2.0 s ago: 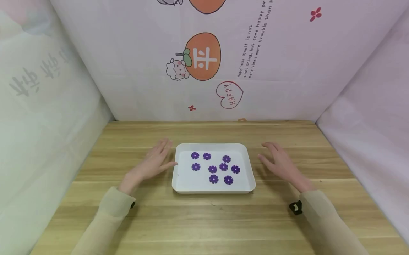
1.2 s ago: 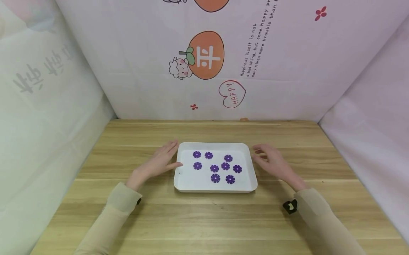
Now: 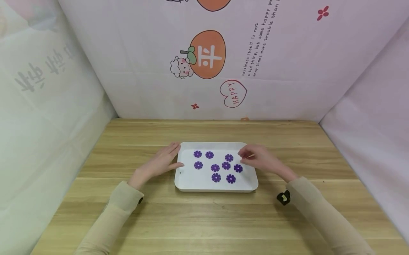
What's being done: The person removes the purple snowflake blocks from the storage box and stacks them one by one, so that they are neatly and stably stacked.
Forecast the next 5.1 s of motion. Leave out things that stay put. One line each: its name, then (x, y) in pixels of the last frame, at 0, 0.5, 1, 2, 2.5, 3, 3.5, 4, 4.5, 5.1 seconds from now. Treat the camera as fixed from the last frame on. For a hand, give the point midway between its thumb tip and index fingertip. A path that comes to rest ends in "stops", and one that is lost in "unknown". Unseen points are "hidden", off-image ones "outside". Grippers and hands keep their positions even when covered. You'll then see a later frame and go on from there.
purple snowflake block: (238, 168) (238, 168) (238, 168) (238, 168) (238, 168) (237, 168) (237, 168) (237, 168) (244, 163) (251, 159)
right hand: (244, 159) (242, 164) (240, 166) (242, 168) (242, 169) (241, 168) (241, 170) (240, 170) (248, 166) (255, 162)

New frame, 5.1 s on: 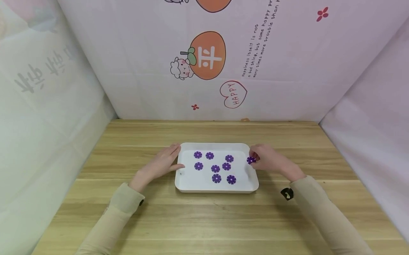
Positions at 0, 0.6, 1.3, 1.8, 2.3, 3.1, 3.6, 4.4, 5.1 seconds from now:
purple snowflake block: (251, 160) (259, 159) (267, 161) (271, 163) (274, 164) stops
right hand: (255, 162) (263, 162) (271, 163) (276, 165) (278, 166) (277, 165) (277, 164) (263, 161) (245, 168)

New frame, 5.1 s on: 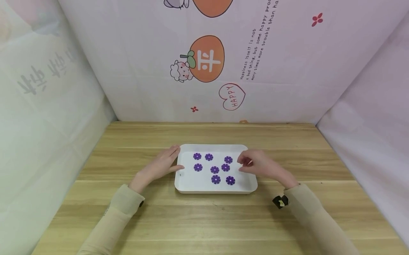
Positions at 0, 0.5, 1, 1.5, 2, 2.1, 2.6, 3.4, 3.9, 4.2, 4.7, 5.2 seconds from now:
purple snowflake block: (230, 181) (230, 181) (230, 181) (230, 181) (230, 181) (230, 181) (230, 180) (229, 180) (229, 180) (229, 180) (231, 177) (236, 170)
right hand: (244, 168) (238, 173) (235, 178) (236, 180) (235, 181) (235, 181) (236, 181) (236, 181) (236, 181) (236, 181) (237, 179) (242, 173)

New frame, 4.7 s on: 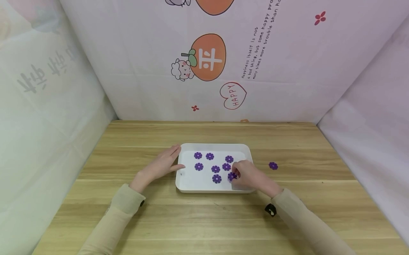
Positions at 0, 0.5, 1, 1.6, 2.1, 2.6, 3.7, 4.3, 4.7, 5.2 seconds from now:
purple snowflake block: (232, 176) (237, 170) (246, 166) (256, 162) (262, 161) (268, 162) (273, 164) stops
right hand: (238, 179) (243, 172) (250, 168) (261, 165) (267, 164) (273, 164) (279, 167) stops

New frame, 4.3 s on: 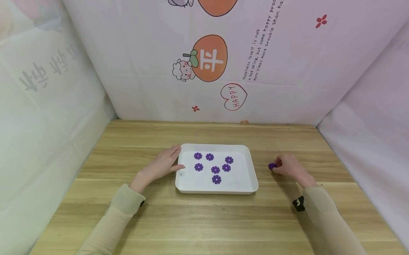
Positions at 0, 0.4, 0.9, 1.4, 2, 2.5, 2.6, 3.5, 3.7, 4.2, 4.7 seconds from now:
right hand: (278, 168) (278, 168) (277, 167) (274, 161) (264, 156) (254, 154) (253, 154) (238, 155) (236, 155) (233, 158) (234, 160)

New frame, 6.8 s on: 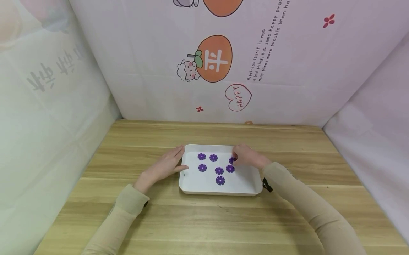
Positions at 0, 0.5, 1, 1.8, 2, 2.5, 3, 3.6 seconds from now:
purple snowflake block: (233, 160) (233, 159) (240, 156) (251, 155) (254, 155) (262, 156) (269, 162) (274, 165)
right hand: (238, 161) (238, 161) (244, 158) (257, 157) (260, 158) (267, 159) (274, 164) (279, 167)

